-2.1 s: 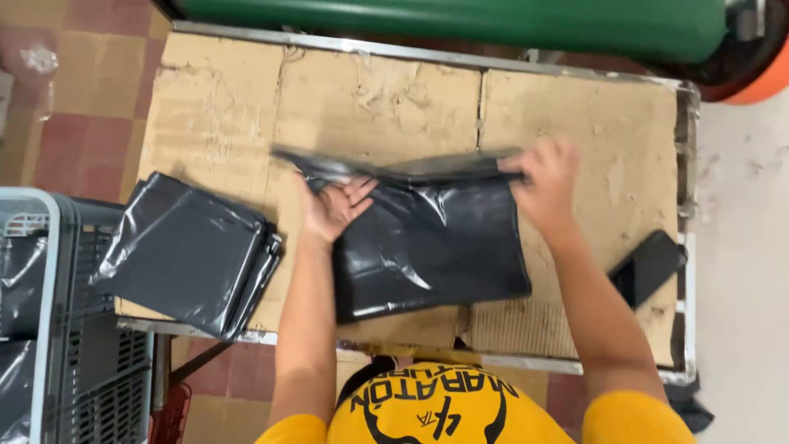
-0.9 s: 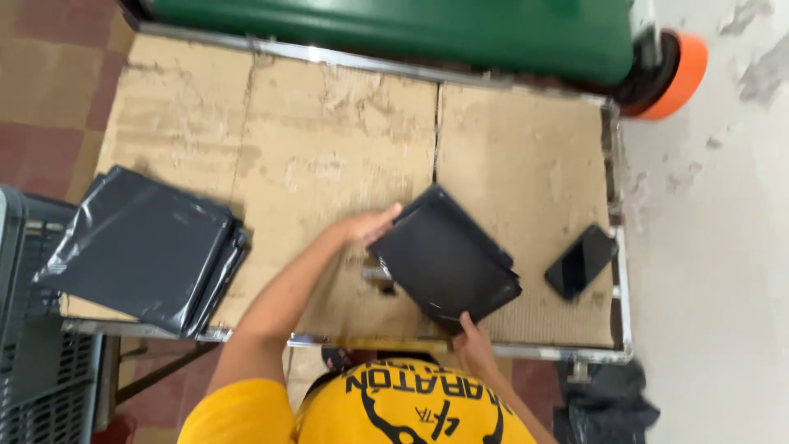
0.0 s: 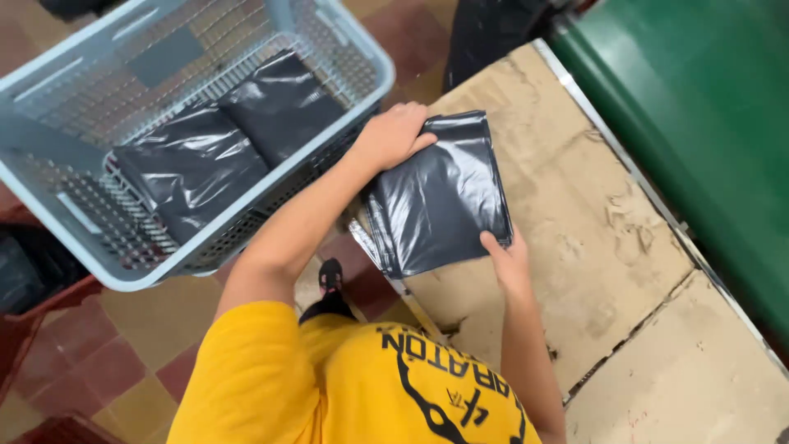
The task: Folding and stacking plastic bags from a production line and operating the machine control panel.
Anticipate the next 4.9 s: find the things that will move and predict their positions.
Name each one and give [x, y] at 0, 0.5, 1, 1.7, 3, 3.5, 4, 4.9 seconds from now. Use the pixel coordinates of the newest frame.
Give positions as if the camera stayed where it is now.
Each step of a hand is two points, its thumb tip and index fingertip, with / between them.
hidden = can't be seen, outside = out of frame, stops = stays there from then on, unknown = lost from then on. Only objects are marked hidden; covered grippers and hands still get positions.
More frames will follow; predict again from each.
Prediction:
black plastic bag bundle: [438, 197] [400, 183] [391, 204] [257, 71] hidden hidden hidden hidden
stack of folded black plastic bags: [425, 216] [426, 203] [425, 215] [265, 85] hidden hidden hidden hidden
black plastic bag bundle: hidden hidden hidden [626, 207] outside [737, 395] [732, 412] outside
black plastic bag bundle: hidden hidden hidden [583, 64] [609, 111] [578, 149] [547, 141] [547, 141]
left hand: [437, 139]/[424, 123] [443, 128]/[422, 127] [443, 172]/[432, 157] outside [530, 192]/[545, 191] [502, 334]/[525, 295] [518, 341]/[544, 316] outside
right hand: [482, 235]/[495, 218] [466, 219]/[471, 201] [460, 218]/[482, 187] [299, 68]/[324, 57] [654, 305]/[657, 296] [547, 370]/[550, 348] outside outside

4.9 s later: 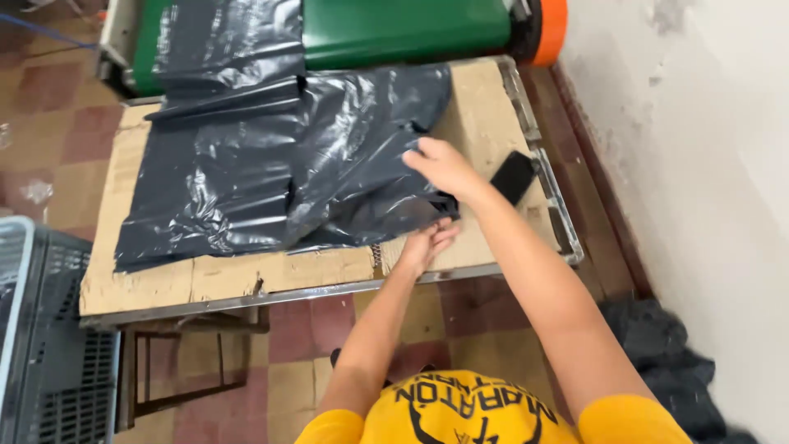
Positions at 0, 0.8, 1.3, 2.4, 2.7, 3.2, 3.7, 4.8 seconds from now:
black plastic bag bundle: [370, 154] [389, 210] [382, 214] [377, 172] [379, 181] [383, 177] [397, 208] [421, 244]
left hand: [434, 227]/[440, 217] [364, 301]/[372, 283] [325, 320]/[334, 300] [269, 145]/[269, 154] [317, 199]/[302, 193] [387, 187]/[379, 162] [302, 145]/[346, 161] [376, 291]/[375, 288]
right hand: [401, 159]/[417, 165] [438, 301]/[440, 276] [451, 320]/[448, 310] [454, 164]/[439, 154] [461, 168]/[440, 159] [441, 122]/[450, 105] [448, 148]/[448, 143] [381, 301]/[375, 271]

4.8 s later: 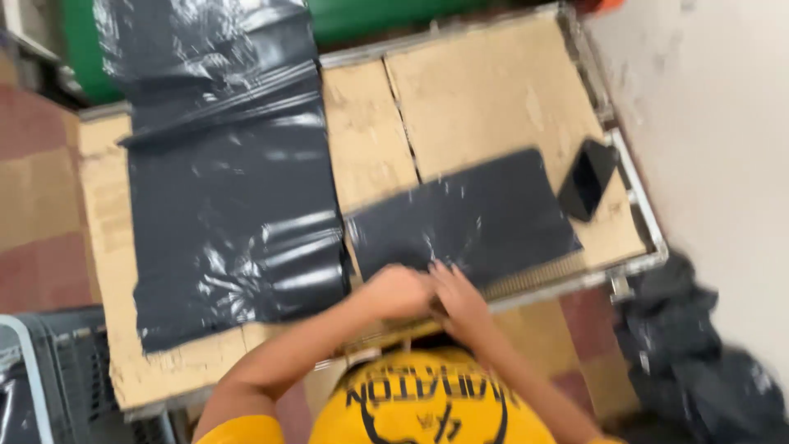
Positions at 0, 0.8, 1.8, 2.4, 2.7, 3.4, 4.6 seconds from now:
black plastic bag bundle: [462, 228] [487, 229] stops
black plastic bag bundle: [228, 160] [241, 176] [230, 276] [284, 199] [276, 202] [272, 244] [325, 243]
left hand: [431, 296]/[426, 291] [321, 250]/[304, 218] outside [164, 184]/[162, 191] [161, 204]/[153, 207] [105, 230]/[149, 209] [267, 237]/[242, 228]
right hand: [437, 305]/[425, 274] [359, 271]/[324, 243] [363, 352]/[353, 344] [291, 71]/[310, 72] [275, 94]/[300, 77] [315, 234]/[321, 227] [355, 273]/[355, 277]

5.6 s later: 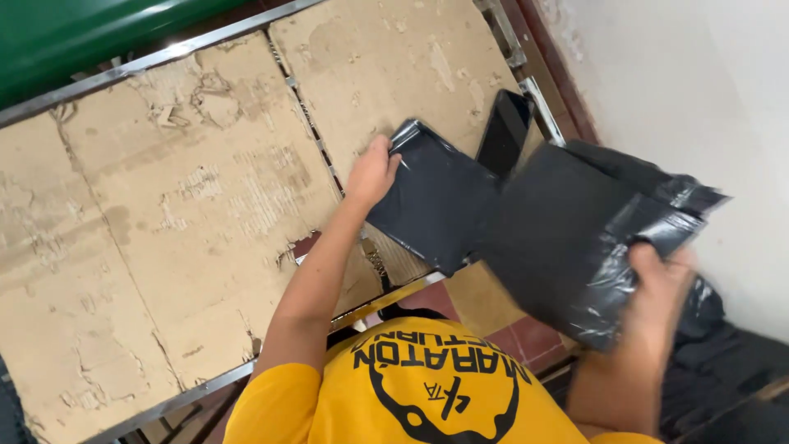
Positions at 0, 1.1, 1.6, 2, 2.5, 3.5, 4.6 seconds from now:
black plastic bag bundle: [432, 195] hidden hidden [457, 201] [477, 192] [314, 395] outside
black plastic bag bundle: [592, 241] [425, 216] [425, 216] [451, 199] [472, 190] [311, 387] outside
black plastic bag bundle: hidden [11, 54] [46, 120] [111, 216] [111, 216] [111, 216] [90, 212]
black plastic bag bundle: hidden [339, 16] [346, 40] [362, 52] stops
left hand: [400, 158]/[389, 156] [193, 145]/[135, 105] [162, 191]/[166, 187] [393, 204]/[372, 177] [424, 174]/[390, 171] [301, 402]/[291, 356] outside
right hand: [621, 239]/[630, 225] [329, 129]/[318, 77] [356, 142]/[351, 110] [470, 162]/[483, 145] [505, 263]/[507, 262] unknown

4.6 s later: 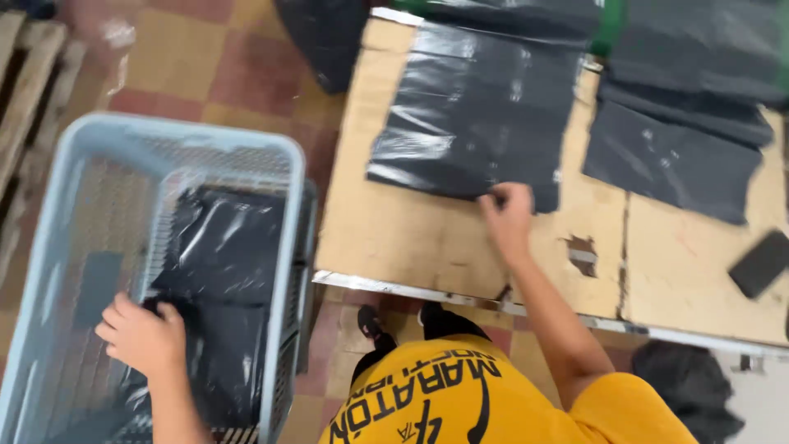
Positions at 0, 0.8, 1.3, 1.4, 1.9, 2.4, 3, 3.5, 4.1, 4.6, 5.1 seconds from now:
black plastic bag bundle: [203, 360] [168, 334] stops
black plastic bag bundle: [481, 99] [520, 55] [497, 124] [496, 135] [556, 253] [478, 151] [483, 137] [491, 166] [485, 136] [492, 124] [492, 174]
left hand: [173, 309]/[138, 303] [534, 225]/[541, 225] [368, 229]/[389, 244] [390, 235]/[382, 239] [387, 357]/[413, 332] [433, 51]/[424, 28] [510, 118]/[511, 110] [398, 115]/[412, 126] [375, 84]/[404, 110] [499, 79]/[495, 92] [388, 80]/[425, 108]
right hand: [479, 200]/[489, 192] [536, 181]/[542, 182] [547, 262]/[556, 253] [550, 271]/[570, 252] [724, 385]/[724, 361] [562, 69]/[568, 73] [555, 66]/[566, 52] [574, 244]/[568, 237] [586, 63]/[591, 62] [556, 67]/[578, 51] [570, 212]/[565, 197]

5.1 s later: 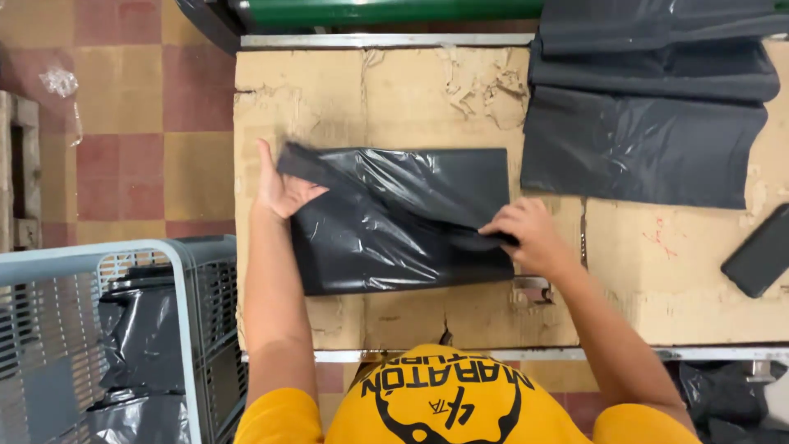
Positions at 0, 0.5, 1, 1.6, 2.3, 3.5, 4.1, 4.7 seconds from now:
black plastic bag bundle: [401, 220] [394, 235] [394, 227] [374, 246] [349, 251] stops
black plastic bag bundle: [650, 96] [650, 96] [650, 96] [650, 96] [654, 5] [720, 311] [601, 150] [655, 120]
left hand: [259, 143]/[318, 153] [383, 206]/[367, 165] [339, 299]/[329, 293] [315, 255]/[306, 254] [630, 221]/[635, 216] [531, 392]/[514, 388] [509, 96]/[501, 75] [535, 88]/[567, 108]
right hand: [496, 246]/[485, 233] [381, 219]/[379, 184] [367, 320]/[356, 281] [498, 240]/[493, 231] [689, 101]/[683, 96] [771, 386]/[779, 362] [683, 82]/[682, 85] [724, 105]/[742, 88]

